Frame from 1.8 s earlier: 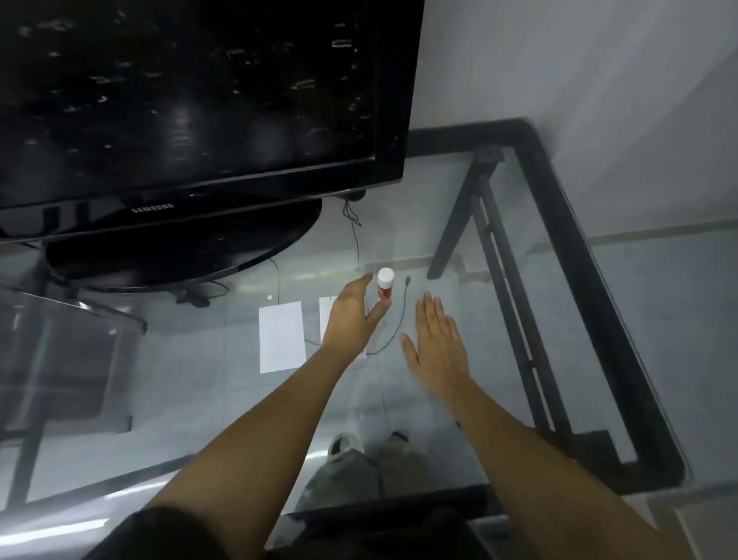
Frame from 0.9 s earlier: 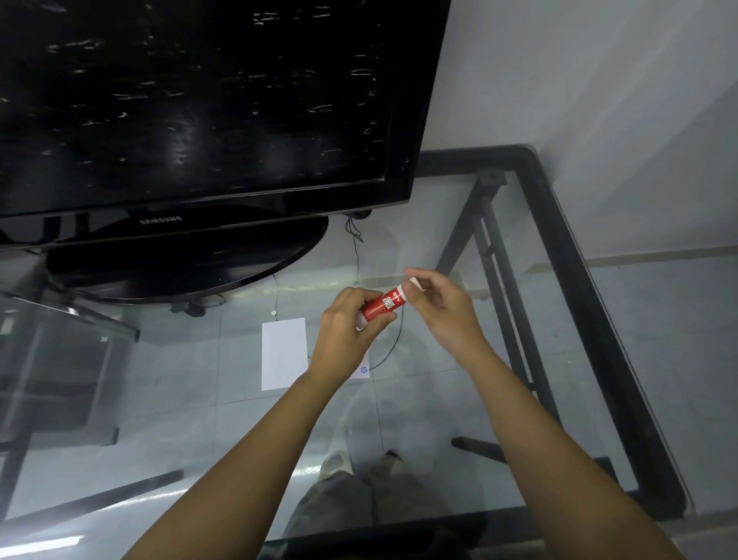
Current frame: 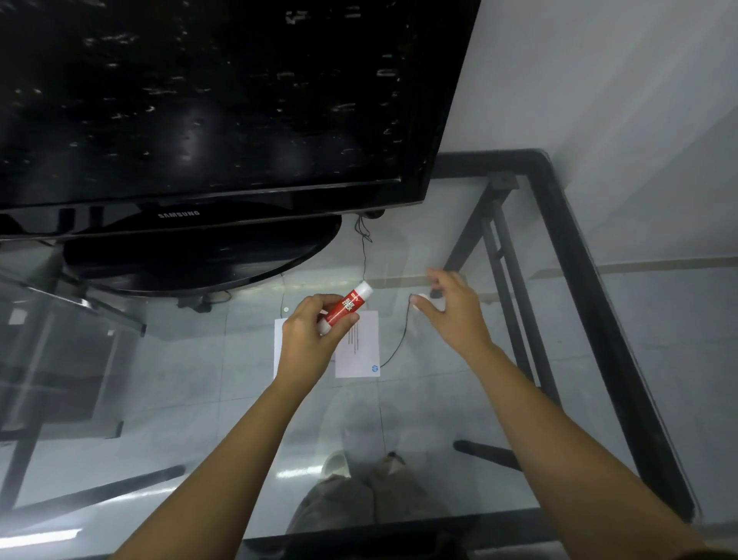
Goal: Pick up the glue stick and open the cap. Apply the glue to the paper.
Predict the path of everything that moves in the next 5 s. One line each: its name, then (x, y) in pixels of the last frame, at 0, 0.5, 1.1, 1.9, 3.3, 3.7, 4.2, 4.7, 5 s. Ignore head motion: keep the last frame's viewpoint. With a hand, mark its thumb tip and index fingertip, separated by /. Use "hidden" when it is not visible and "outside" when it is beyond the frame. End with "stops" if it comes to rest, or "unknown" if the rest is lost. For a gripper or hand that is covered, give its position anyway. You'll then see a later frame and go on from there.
red and white glue stick: (345, 307) (370, 296) (357, 286) (365, 266) (344, 273) (318, 305) (306, 340) (330, 362) (337, 337)
left hand: (355, 315)/(341, 296) (387, 304)/(356, 274) (357, 313)/(336, 299) (352, 296)/(348, 290) (339, 300)/(318, 269) (311, 326)/(303, 312) (285, 327)/(306, 330) (343, 375)/(341, 360) (347, 353)/(342, 340)
right hand: (412, 296)/(425, 270) (388, 272)/(379, 278) (371, 262)/(368, 268) (385, 244)/(381, 242) (361, 251)/(362, 252) (366, 331)/(380, 294) (368, 367)/(374, 324) stops

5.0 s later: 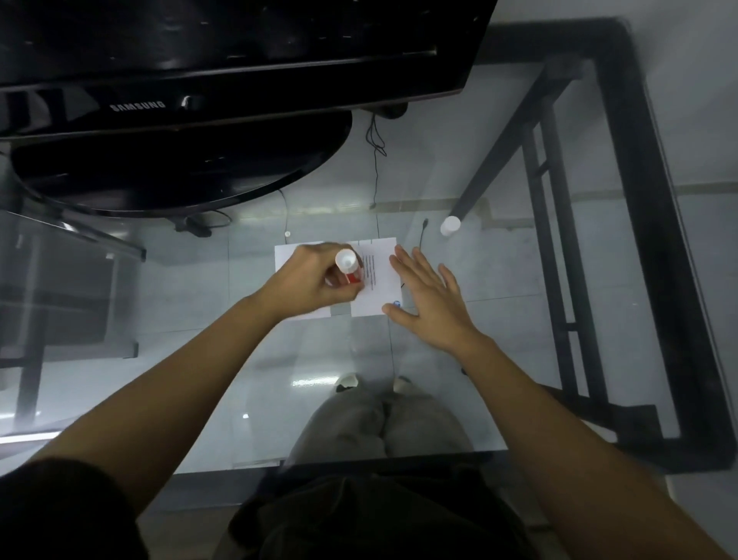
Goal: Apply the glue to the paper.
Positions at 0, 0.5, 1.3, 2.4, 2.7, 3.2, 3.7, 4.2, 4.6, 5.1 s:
red and white glue stick: (349, 268) (354, 292) (363, 259) (369, 245) (376, 261) (385, 274) (386, 274) (391, 268) (380, 215) (352, 228)
left hand: (362, 287)/(356, 272) (365, 306)/(361, 291) (374, 274)/(366, 260) (381, 263)/(375, 251) (384, 277)/(377, 263) (393, 293)/(390, 279) (394, 289)/(388, 274) (397, 292)/(394, 275) (387, 235)/(382, 221) (363, 251)/(358, 236)
right hand: (384, 301)/(393, 253) (383, 302)/(393, 253) (384, 301)/(396, 250) (388, 301)/(420, 242) stops

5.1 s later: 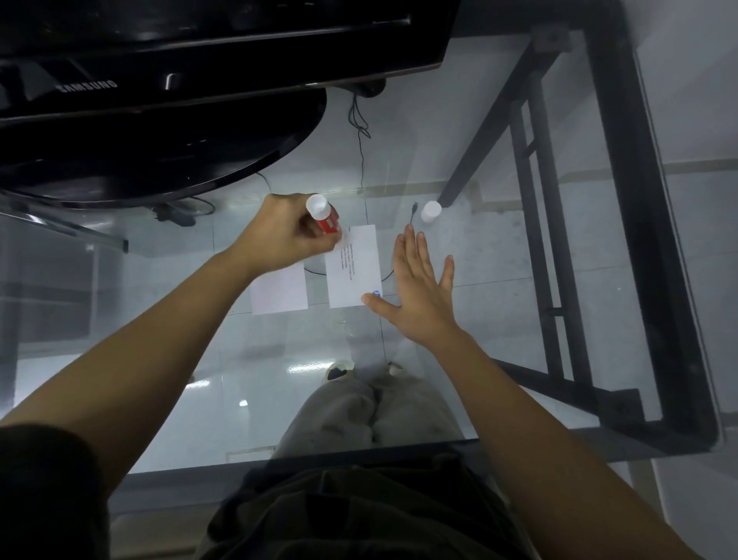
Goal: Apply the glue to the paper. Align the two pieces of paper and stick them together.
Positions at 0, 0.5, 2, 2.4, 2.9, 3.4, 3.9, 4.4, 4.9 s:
red and white glue stick: (324, 216) (347, 180) (397, 175) stops
white paper with printed text: (353, 267) (353, 267) (352, 268) (350, 262) (379, 239) (406, 251) (365, 254) (357, 281) (347, 280)
blank white paper: (279, 286) (279, 286) (279, 286) (279, 286) (267, 274) (336, 277) (305, 311) (305, 311) hidden
left hand: (339, 240)/(333, 224) (348, 186)/(351, 183) (344, 268)/(332, 241) (328, 242)/(309, 215) (260, 278)/(265, 258) (332, 292)/(332, 268) (350, 241)/(350, 254) (329, 249)/(328, 261) (322, 251)/(315, 254)
right hand: (362, 291)/(400, 230) (362, 291)/(400, 230) (361, 291)/(399, 231) (363, 285)/(380, 248) (403, 249)/(409, 234) (421, 267)/(424, 251) (379, 288)/(380, 277) (385, 243)/(387, 236) (365, 236)/(369, 242)

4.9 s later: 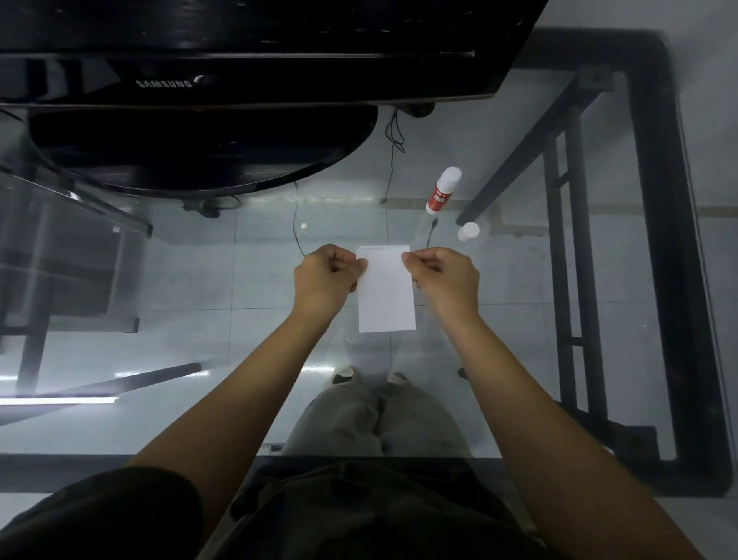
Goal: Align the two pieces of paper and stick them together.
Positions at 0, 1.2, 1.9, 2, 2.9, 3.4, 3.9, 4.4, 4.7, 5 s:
left hand: (361, 259)/(355, 262) (363, 252)/(345, 251) (366, 251)/(342, 245) (366, 251)/(342, 245) (366, 251)/(343, 244) (373, 261)/(364, 228) (360, 317)/(381, 272) (364, 291)/(368, 253) (374, 292)/(364, 253) (373, 290)/(366, 253)
right hand: (406, 250)/(409, 256) (409, 246)/(411, 254) (394, 277)/(388, 249) (392, 282)/(385, 250) (401, 271)/(400, 236) (397, 275)/(394, 240) (397, 276)/(395, 242) (398, 276)/(395, 241) (395, 277)/(396, 238) (399, 302)/(408, 259)

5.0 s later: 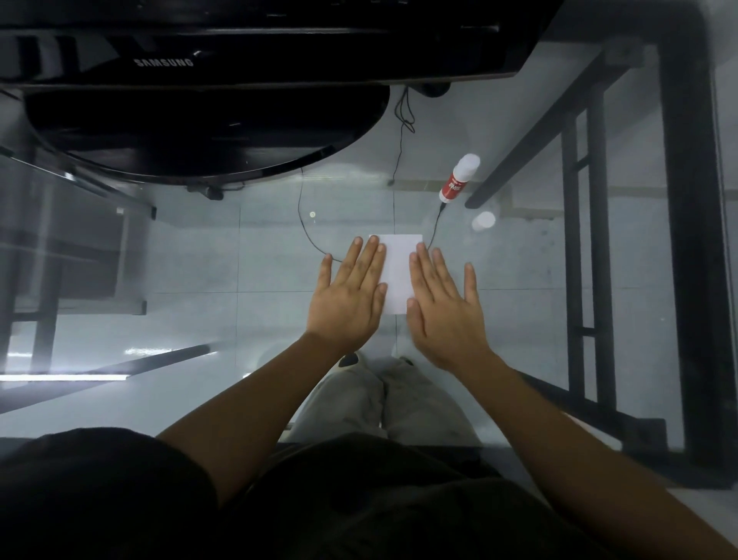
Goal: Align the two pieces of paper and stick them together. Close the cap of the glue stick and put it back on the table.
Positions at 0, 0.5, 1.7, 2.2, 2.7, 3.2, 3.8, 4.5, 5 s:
red and white glue stick: (455, 184) (455, 184) (455, 184) (455, 184) (455, 184) (455, 184) (455, 184) (456, 178) (402, 210)
left hand: (383, 281)/(376, 242) (383, 283)/(376, 240) (380, 282)/(374, 243) (381, 283)/(373, 243) (404, 284)/(402, 241) (392, 276)/(387, 233) (382, 265)/(365, 223) (465, 190)/(450, 163) (402, 224)/(394, 208)
right hand: (409, 294)/(419, 250) (388, 307)/(398, 263) (402, 288)/(412, 245) (413, 274)/(420, 232) (416, 276)/(422, 235) (416, 277)/(423, 235) (420, 271)/(435, 230) (467, 282)/(493, 248) (466, 274)/(487, 244)

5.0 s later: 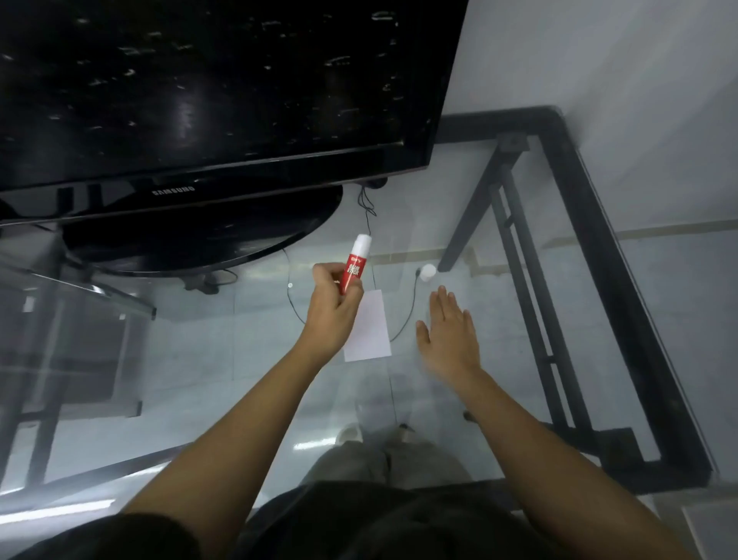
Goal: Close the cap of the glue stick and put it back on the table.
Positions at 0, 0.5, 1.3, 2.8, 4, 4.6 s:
red and white glue stick: (354, 268) (362, 262) (377, 245) (369, 241) (355, 241) (357, 245)
white glue stick cap: (428, 272) (428, 272) (428, 272) (428, 272) (400, 215) (387, 220)
left hand: (355, 278)/(348, 268) (369, 270)/(355, 259) (342, 252)/(359, 272) (367, 277)/(342, 242) (351, 270)/(334, 246) (348, 270)/(334, 243)
right hand: (421, 315)/(435, 290) (373, 236)/(370, 244) (396, 230)/(385, 229) (385, 217)/(381, 221) (404, 224)/(402, 202) (393, 227)/(385, 198)

